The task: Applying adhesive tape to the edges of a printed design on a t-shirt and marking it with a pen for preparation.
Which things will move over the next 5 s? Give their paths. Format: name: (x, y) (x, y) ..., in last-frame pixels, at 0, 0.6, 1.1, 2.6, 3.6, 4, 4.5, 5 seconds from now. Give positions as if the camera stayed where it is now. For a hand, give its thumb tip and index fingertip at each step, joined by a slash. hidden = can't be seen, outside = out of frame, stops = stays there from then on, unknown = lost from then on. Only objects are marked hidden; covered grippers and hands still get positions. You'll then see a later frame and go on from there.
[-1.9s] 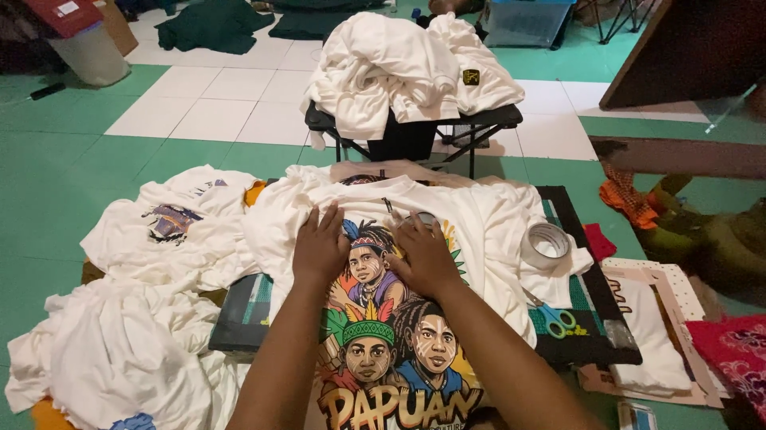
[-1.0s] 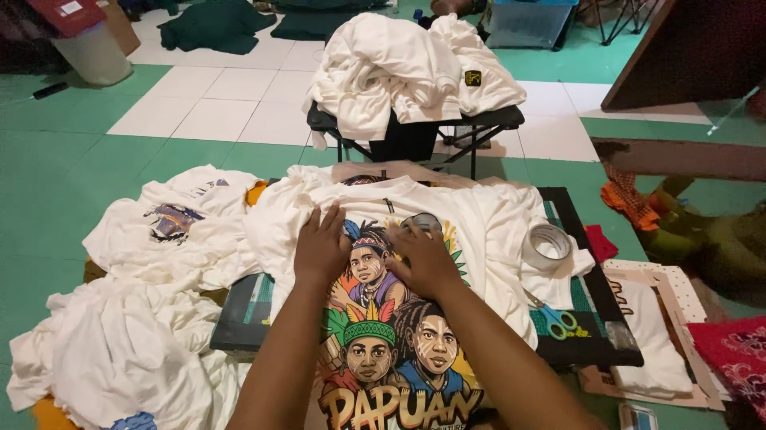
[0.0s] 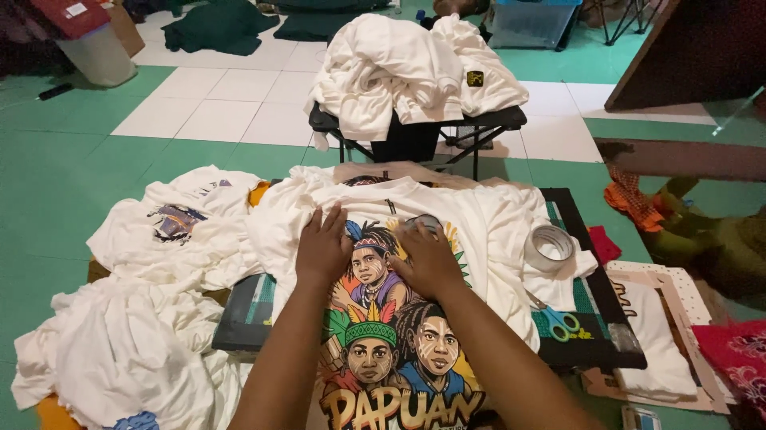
right hand: (389, 261)/(394, 233) (389, 255)/(393, 223) (390, 257)/(396, 226) (391, 258)/(394, 237) (393, 258)/(398, 237) (392, 255)/(396, 226) (394, 248)/(403, 213) (390, 253)/(400, 219)

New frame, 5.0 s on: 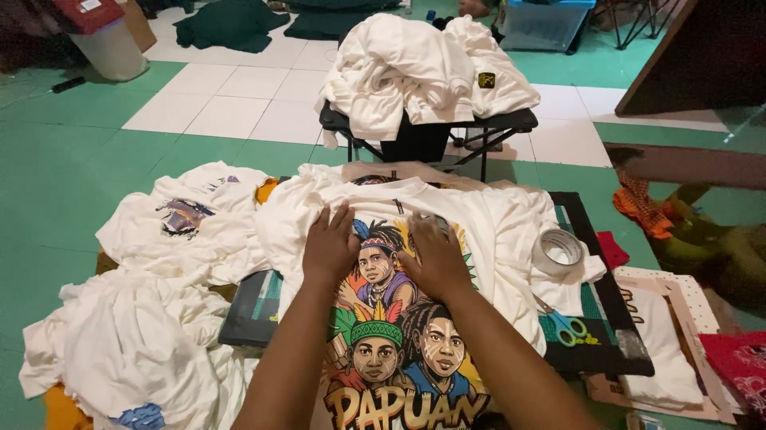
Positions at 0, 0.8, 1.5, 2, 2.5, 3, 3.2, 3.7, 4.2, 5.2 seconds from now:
right hand: (397, 252)/(407, 219) (397, 255)/(404, 225) (397, 258)/(402, 235) (397, 253)/(400, 226) (401, 260)/(407, 237) (401, 257)/(407, 234) (402, 254)/(408, 221) (400, 259)/(405, 236) (399, 257)/(404, 231) (400, 260)/(402, 237)

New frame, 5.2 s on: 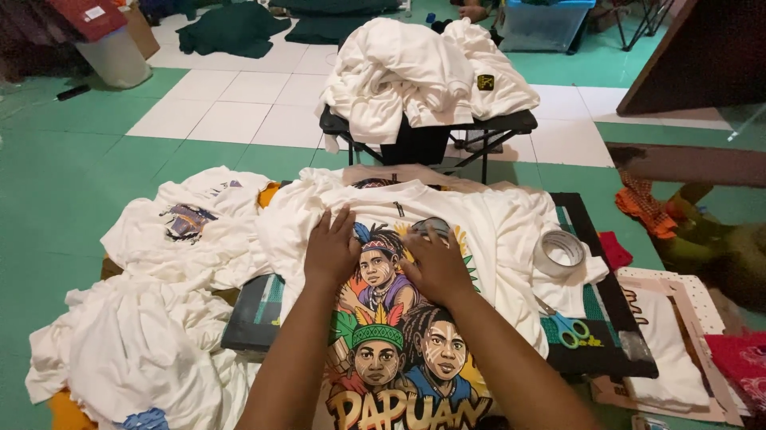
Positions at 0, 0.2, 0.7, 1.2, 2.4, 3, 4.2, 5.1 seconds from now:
right hand: (401, 262)/(403, 239) (398, 268)/(404, 239) (396, 271)/(407, 230) (400, 272)/(408, 239) (405, 264)/(414, 238) (404, 264)/(414, 236) stops

